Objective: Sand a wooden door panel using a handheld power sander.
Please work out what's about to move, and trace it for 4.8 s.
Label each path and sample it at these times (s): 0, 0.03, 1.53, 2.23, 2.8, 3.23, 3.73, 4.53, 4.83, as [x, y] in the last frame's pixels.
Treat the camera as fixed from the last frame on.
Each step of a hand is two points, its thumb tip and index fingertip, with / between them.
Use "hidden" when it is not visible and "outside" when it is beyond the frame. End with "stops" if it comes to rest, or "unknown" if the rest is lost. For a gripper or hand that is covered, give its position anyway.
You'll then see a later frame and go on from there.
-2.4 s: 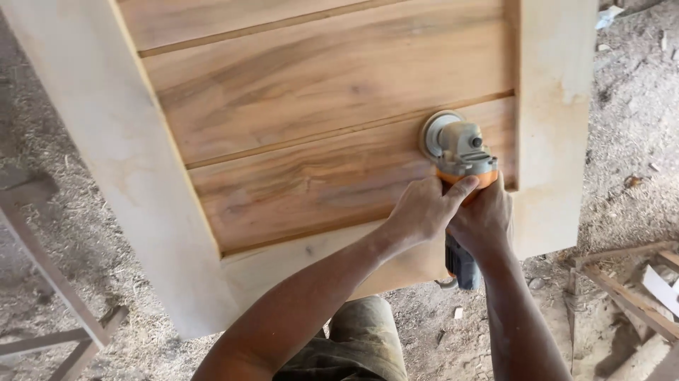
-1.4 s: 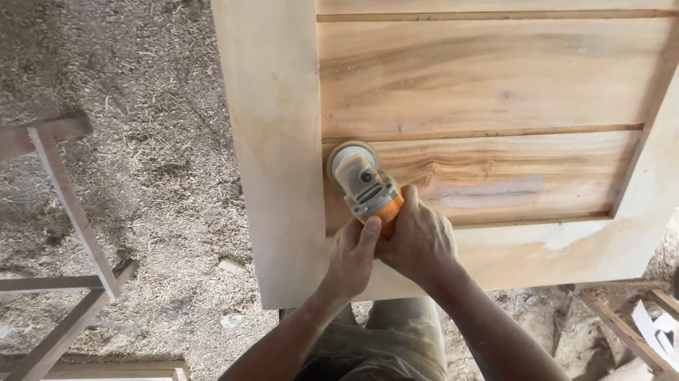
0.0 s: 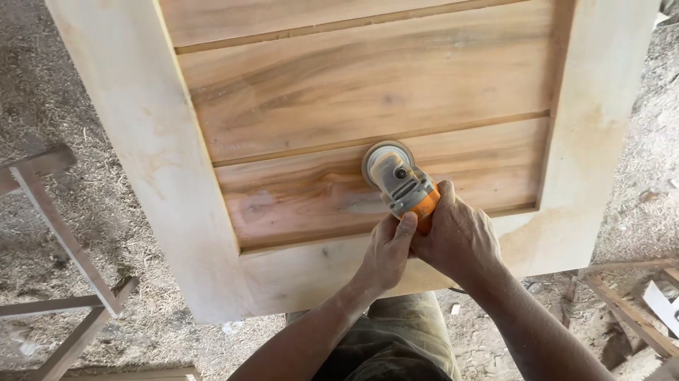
orange and grey power sander: [411, 197] [414, 196] [417, 204] [295, 234] [381, 221] [431, 219] [491, 215] [358, 231] [279, 241]
left hand: [408, 213]/[427, 213] [412, 212]/[430, 212] [421, 227]/[423, 227] [289, 249]/[317, 243] [380, 235]/[394, 232] [435, 231]/[440, 228] [502, 228]/[490, 236] [357, 250]/[362, 250] [271, 261]/[291, 259]
right hand: [402, 236]/[438, 200] [406, 233]/[441, 199] [397, 228]/[429, 210] [294, 273]/[317, 234] [372, 262]/[407, 224] [418, 256]/[456, 221] [469, 241]/[508, 223] [342, 252]/[379, 234] [281, 268]/[304, 242]

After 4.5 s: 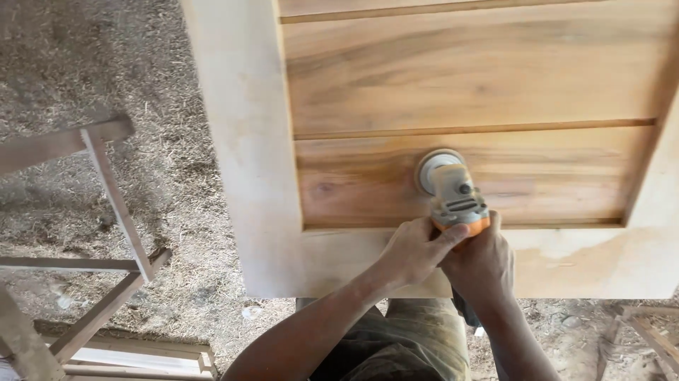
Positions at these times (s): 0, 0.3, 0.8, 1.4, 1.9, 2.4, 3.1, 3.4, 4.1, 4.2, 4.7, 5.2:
orange and grey power sander: [460, 213] [374, 213] [406, 229] [486, 235] [533, 238] [582, 243] [450, 246] [498, 253] [570, 253] [532, 252] [356, 242] [350, 252]
left hand: [468, 229]/[458, 234] [373, 230]/[381, 233] [406, 244]/[421, 248] [496, 250]/[491, 250] [545, 258]/[534, 258] [595, 262]/[574, 260] [451, 263]/[458, 255] [502, 269]/[497, 265] [586, 278]/[562, 273] [537, 275]/[523, 269] [344, 259]/[362, 250] [334, 268]/[355, 259]
right hand: [438, 233]/[480, 219] [371, 241]/[399, 217] [403, 262]/[433, 231] [478, 269]/[514, 237] [514, 271]/[558, 244] [546, 261]/[586, 252] [437, 276]/[473, 248] [483, 277]/[520, 254] [535, 261]/[575, 251] [500, 263]/[539, 251] [348, 271]/[380, 242] [345, 271]/[377, 249]

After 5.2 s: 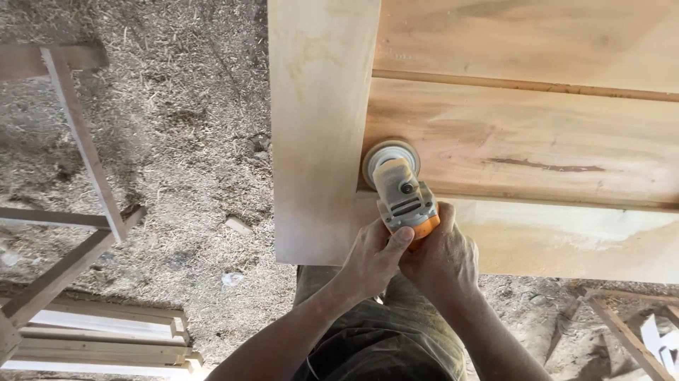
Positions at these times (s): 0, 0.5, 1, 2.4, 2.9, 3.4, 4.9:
orange and grey power sander: [410, 213] [440, 212] [423, 211] [655, 224] [546, 217] [411, 212] [668, 230]
left hand: [410, 226]/[414, 221] [439, 229]/[441, 224] [430, 230]/[428, 230] outside/[633, 252] [565, 238]/[531, 238] [415, 233]/[414, 234] outside/[646, 248]
right hand: [398, 235]/[434, 212] [419, 236]/[463, 212] [410, 238]/[448, 209] [608, 235]/[649, 228] [511, 232]/[540, 221] [405, 238]/[435, 214] [629, 242]/[658, 235]

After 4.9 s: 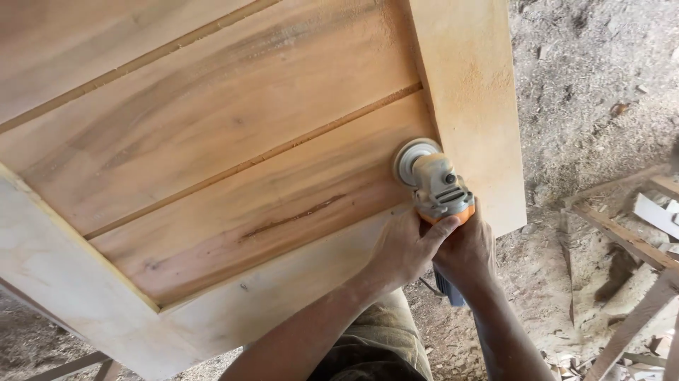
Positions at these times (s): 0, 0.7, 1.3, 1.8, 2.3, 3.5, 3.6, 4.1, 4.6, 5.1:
orange and grey power sander: [445, 202] [360, 205] [163, 245] [206, 296] [254, 276] [409, 218] [430, 209] [389, 210] [209, 275] [280, 251]
left hand: [456, 218]/[440, 223] [356, 229]/[369, 224] [127, 272]/[177, 259] [167, 324]/[210, 304] [245, 300]/[268, 301] [410, 240]/[414, 232] [431, 231]/[435, 226] [384, 248]/[387, 232] [198, 302]/[236, 289] [276, 273]/[302, 267]
right hand: [421, 224]/[452, 204] [341, 232]/[376, 203] [163, 275]/[197, 245] [207, 315]/[239, 280] [246, 299]/[275, 271] [399, 237]/[433, 216] [419, 228]/[454, 210] [369, 236]/[407, 209] [216, 305]/[236, 269] [281, 283]/[301, 247]

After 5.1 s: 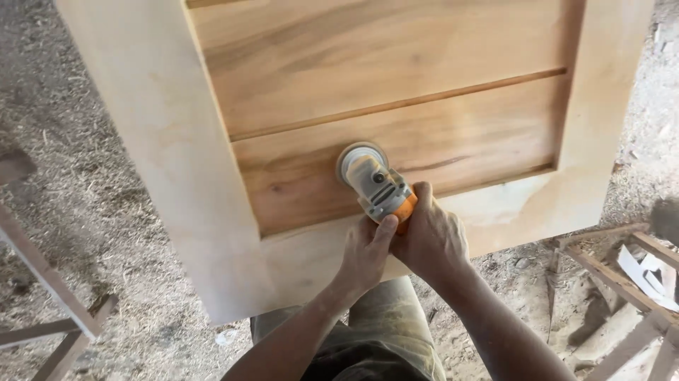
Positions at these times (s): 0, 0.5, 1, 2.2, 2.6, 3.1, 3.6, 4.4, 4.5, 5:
orange and grey power sander: [388, 200] [510, 178] [519, 165] [437, 171] [530, 155] [484, 197] [314, 241] [518, 204] [535, 201] [487, 208]
left hand: [392, 216]/[400, 222] [520, 194]/[511, 200] [531, 184]/[507, 199] [443, 188]/[443, 198] [539, 171]/[524, 186] [498, 215]/[478, 221] [321, 259]/[333, 251] [531, 221]/[514, 222] [551, 214]/[528, 216] [498, 228]/[484, 228]
right hand: [383, 232]/[411, 198] [489, 202]/[525, 185] [483, 188]/[526, 167] [424, 209]/[463, 174] [504, 182]/[545, 164] [455, 213]/[495, 202] [323, 268]/[345, 230] [494, 222]/[533, 207] [509, 216]/[546, 201] [461, 228]/[501, 209]

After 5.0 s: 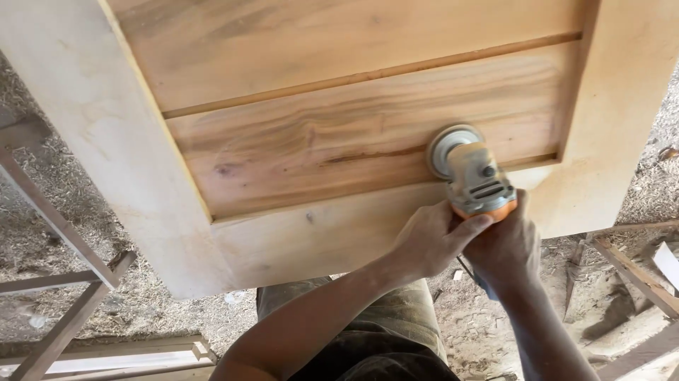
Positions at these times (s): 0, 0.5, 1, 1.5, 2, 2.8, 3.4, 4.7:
orange and grey power sander: [484, 197] [311, 227] [261, 158] [340, 133] [513, 91] [248, 154] [370, 145] [446, 89]
left hand: [489, 220]/[479, 219] [300, 244]/[314, 241] [241, 176]/[266, 185] [334, 145]/[340, 151] [527, 109]/[489, 153] [234, 165]/[278, 175] [369, 156]/[378, 168] [449, 100]/[435, 141]
right hand: [453, 217]/[502, 199] [310, 246]/[337, 219] [248, 187]/[291, 159] [321, 168]/[369, 138] [468, 121]/[525, 104] [258, 190]/[286, 147] [364, 177]/[401, 140] [408, 125]/[468, 96]

